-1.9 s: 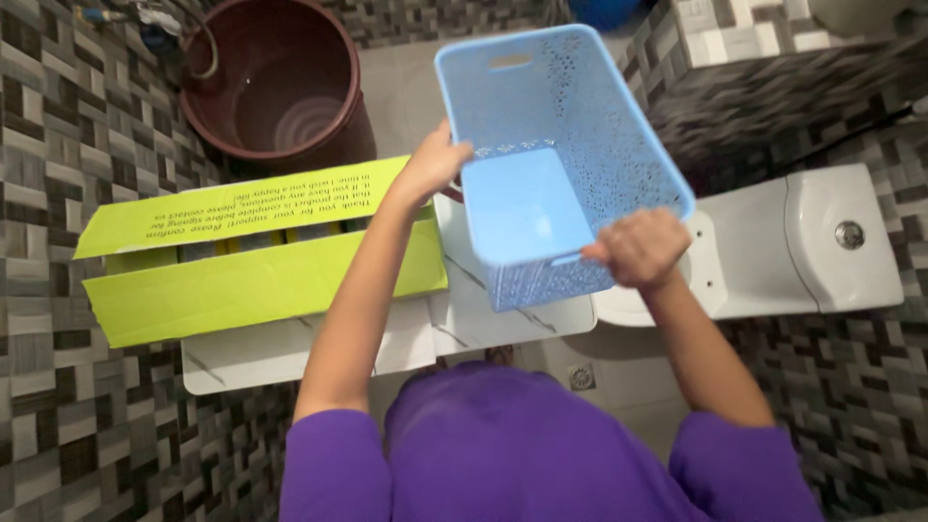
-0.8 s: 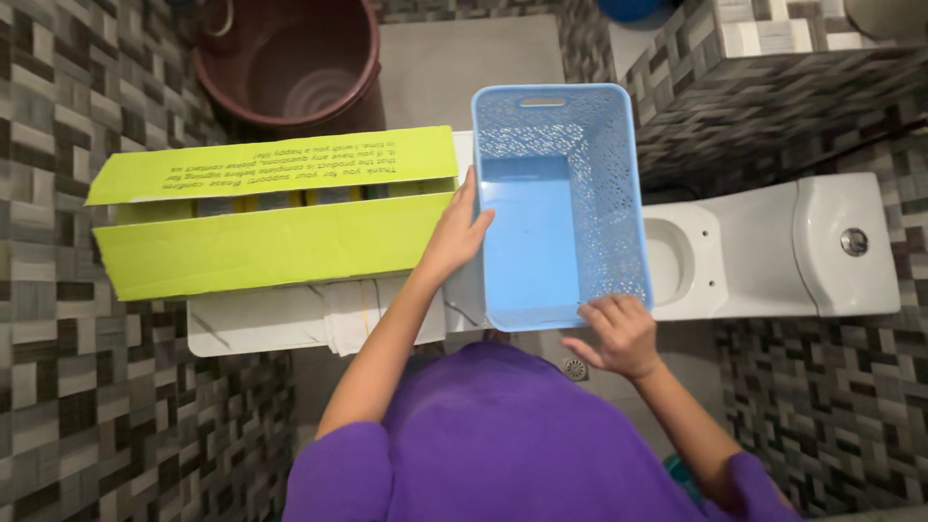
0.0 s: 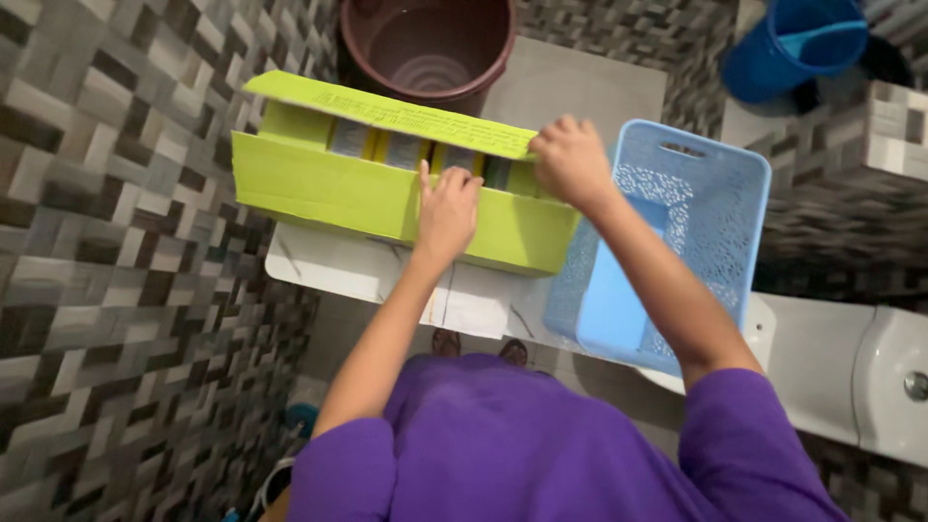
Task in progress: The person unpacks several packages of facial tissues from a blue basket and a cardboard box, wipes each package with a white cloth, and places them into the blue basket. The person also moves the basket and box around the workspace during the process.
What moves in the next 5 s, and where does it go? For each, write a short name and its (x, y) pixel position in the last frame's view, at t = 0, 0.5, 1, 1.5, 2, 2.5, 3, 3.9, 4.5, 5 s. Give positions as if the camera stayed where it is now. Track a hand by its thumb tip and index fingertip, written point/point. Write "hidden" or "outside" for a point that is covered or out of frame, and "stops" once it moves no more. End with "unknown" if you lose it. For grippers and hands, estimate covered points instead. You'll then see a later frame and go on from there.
left hand: (475, 193)/(479, 181) (452, 280)/(449, 279) (435, 317)/(449, 299) (435, 310)/(453, 290) (443, 314)/(452, 290) (391, 249)/(369, 205) (314, 204)/(263, 154) (266, 178)/(226, 149) (285, 225)/(260, 195) (266, 249)/(210, 255)
right hand: (539, 162)/(537, 153) (569, 72)/(558, 60) (550, 87)/(546, 67) (524, 98)/(535, 108) (521, 96)/(533, 100) (491, 183)/(488, 165) (539, 191)/(545, 180) (586, 207)/(587, 181) (564, 213)/(566, 179) (499, 229)/(561, 167)

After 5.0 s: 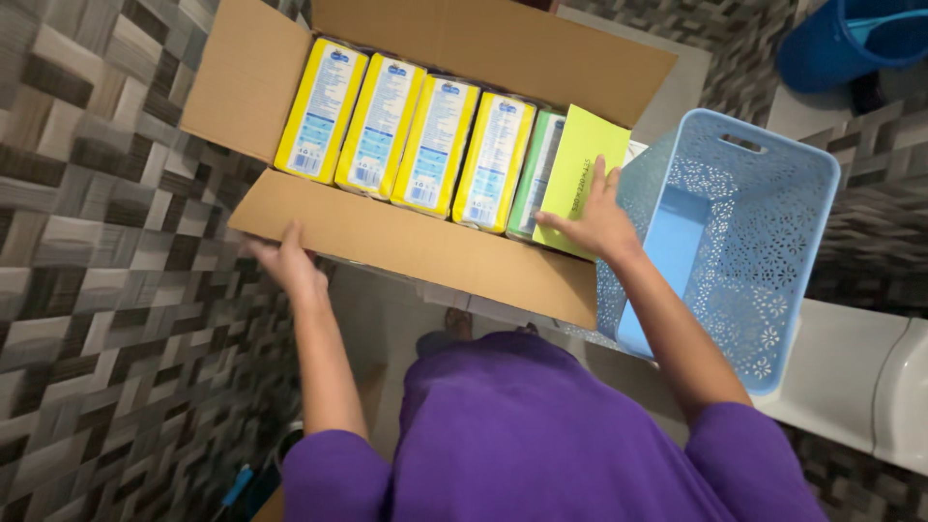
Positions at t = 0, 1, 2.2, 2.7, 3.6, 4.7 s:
lime-green cardboard box: (442, 148) (394, 135) stops
white cloth: hidden hidden hidden hidden (386, 357) (603, 231)
green and yellow panda tissue pack: (538, 174) (538, 174) (538, 174) (538, 174) (538, 174) (508, 161)
left hand: (294, 223)/(237, 226) (240, 217)/(174, 223) (393, 281)/(385, 271) (440, 272)/(420, 259) (381, 370)/(367, 334) (526, 166)/(496, 106)
right hand: (540, 219)/(611, 156) (486, 199)/(498, 178) (618, 224)/(650, 176) (604, 246)/(620, 205) (528, 295)/(503, 283) (653, 229)/(617, 203)

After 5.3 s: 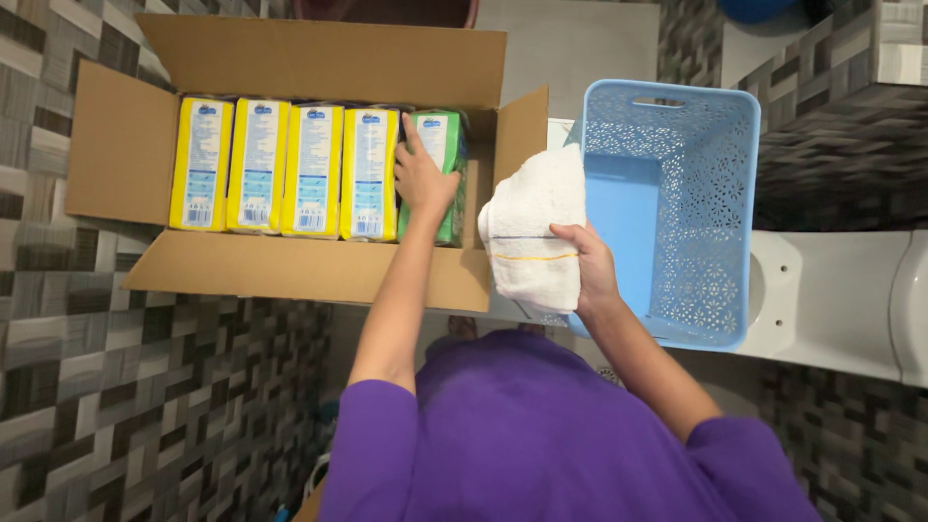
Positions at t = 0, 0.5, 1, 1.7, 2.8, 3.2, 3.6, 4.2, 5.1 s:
white cloth: (536, 232) (531, 244) (560, 265) (481, 301) (469, 199) (380, 137) (384, 145) (334, 173) (429, 158)
green and yellow panda tissue pack: (432, 174) (439, 174) (413, 156) (336, 141) (405, 157) (398, 162) (403, 162) (417, 176) (413, 176)
left hand: (457, 175)/(401, 114) (460, 183)/(398, 127) (394, 166)/(336, 122) (291, 170)/(312, 151) (394, 224)/(366, 209) (327, 131)/(297, 102) (321, 136)/(329, 132) (315, 179)/(320, 176) (312, 183)/(319, 187)
right hand: (558, 228)/(550, 198) (557, 235)/(533, 221) (591, 254)/(549, 241) (465, 278)/(456, 221) (484, 199)/(495, 184) (353, 199)/(356, 156) (371, 178)/(359, 134) (331, 177)/(302, 143) (442, 145)/(434, 108)

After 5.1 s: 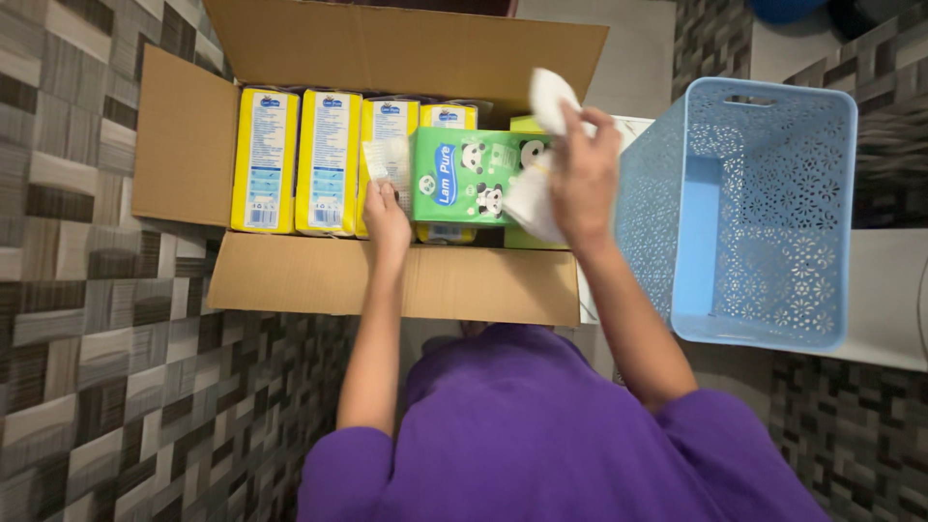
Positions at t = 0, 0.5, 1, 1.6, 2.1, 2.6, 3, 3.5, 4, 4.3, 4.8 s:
white cloth: (548, 160) (452, 177) (543, 181) (439, 179) (536, 173) (466, 162) (467, 173) (551, 186) (554, 164) (562, 150) (429, 166)
green and yellow panda tissue pack: (490, 177) (491, 180) (487, 177) (490, 179) (486, 178) (487, 180) (487, 180) (487, 178) (478, 157) (469, 148) (478, 155)
left hand: (386, 184)/(391, 188) (387, 187)/(389, 187) (389, 184)/(391, 183) (386, 186)/(387, 182) (388, 185)/(391, 186) (387, 187)/(388, 186) (387, 187)/(389, 187) (387, 185)/(390, 187) (417, 186)/(383, 145) (437, 212)/(368, 127) (432, 208)/(384, 146)
right hand: (561, 146)/(563, 107) (446, 180)/(434, 143) (552, 161)/(553, 130) (425, 186)/(411, 154) (535, 163)/(534, 133) (484, 159)/(471, 127) (466, 177)/(450, 144) (562, 157)/(565, 131) (570, 140)/(567, 119) (577, 133)/(582, 106) (424, 190)/(401, 157)

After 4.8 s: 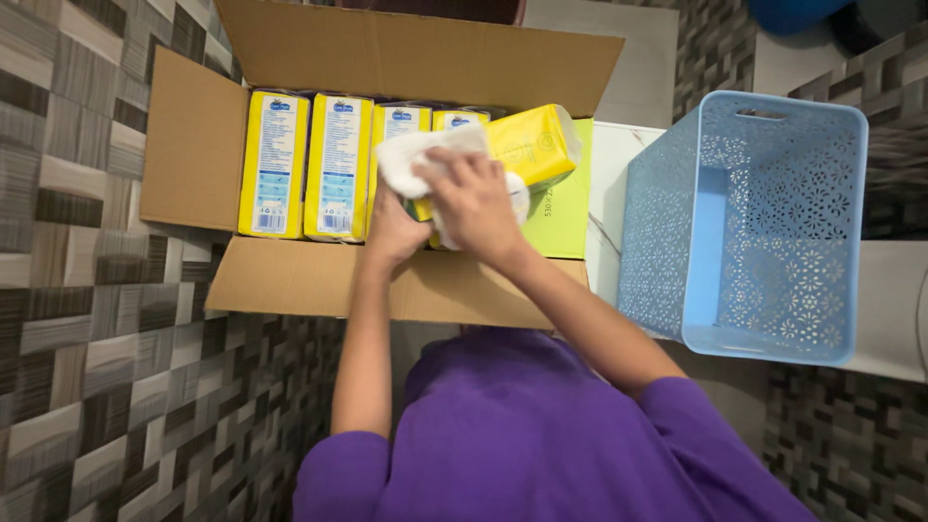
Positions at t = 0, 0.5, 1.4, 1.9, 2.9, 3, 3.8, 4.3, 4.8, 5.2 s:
white cloth: (447, 171) (551, 142) (476, 155) (523, 132) (561, 151) (565, 161) (561, 168) (495, 140) (447, 179) (535, 166)
green and yellow panda tissue pack: (493, 160) (483, 163) (491, 157) (481, 163) (485, 160) (487, 162) (474, 151) (474, 165) stops
left hand: (445, 212)/(398, 149) (457, 213)/(414, 141) (400, 173)/(398, 142) (403, 173)/(391, 148) (400, 172)/(390, 177) (401, 169)/(394, 168) (398, 193)/(393, 143) (407, 186)/(388, 143) (410, 183)/(405, 155) (433, 179)/(414, 139)
right hand: (440, 195)/(419, 162) (562, 136)/(557, 104) (479, 171)/(465, 138) (542, 134)/(534, 96) (583, 119)/(584, 105) (590, 124)/(581, 114) (586, 140)/(573, 122) (511, 136)/(511, 104) (439, 193)/(420, 152) (547, 157)/(541, 122)

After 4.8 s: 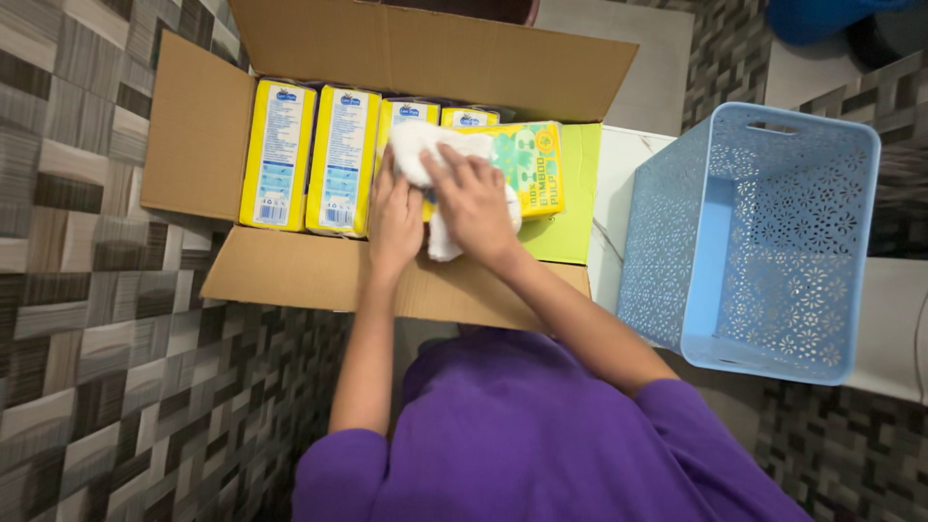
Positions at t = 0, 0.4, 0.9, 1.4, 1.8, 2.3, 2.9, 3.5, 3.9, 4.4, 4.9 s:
white cloth: (452, 181) (542, 172) (436, 179) (530, 167) (490, 150) (475, 171) (548, 199) (558, 182) (457, 120) (473, 137) (547, 149)
green and yellow panda tissue pack: (484, 173) (482, 172) (483, 171) (480, 171) (480, 172) (481, 171) (481, 173) (477, 146) (476, 141) (479, 141) (478, 148)
left hand: (415, 183)/(411, 154) (439, 180)/(421, 139) (395, 174)/(393, 152) (397, 173)/(394, 151) (396, 173)/(394, 153) (396, 175)/(392, 152) (397, 170)/(397, 155) (409, 170)/(400, 136) (412, 168)/(398, 132) (412, 163)/(406, 126) (412, 167)/(408, 128)
right hand: (444, 194)/(427, 153) (555, 164)/(551, 128) (436, 185)/(415, 147) (539, 165)/(532, 129) (518, 167)/(501, 117) (477, 173)/(463, 135) (558, 156)/(551, 157) (562, 176)/(568, 135) (467, 163)/(460, 100) (464, 160)/(471, 109) (564, 135)/(569, 98)

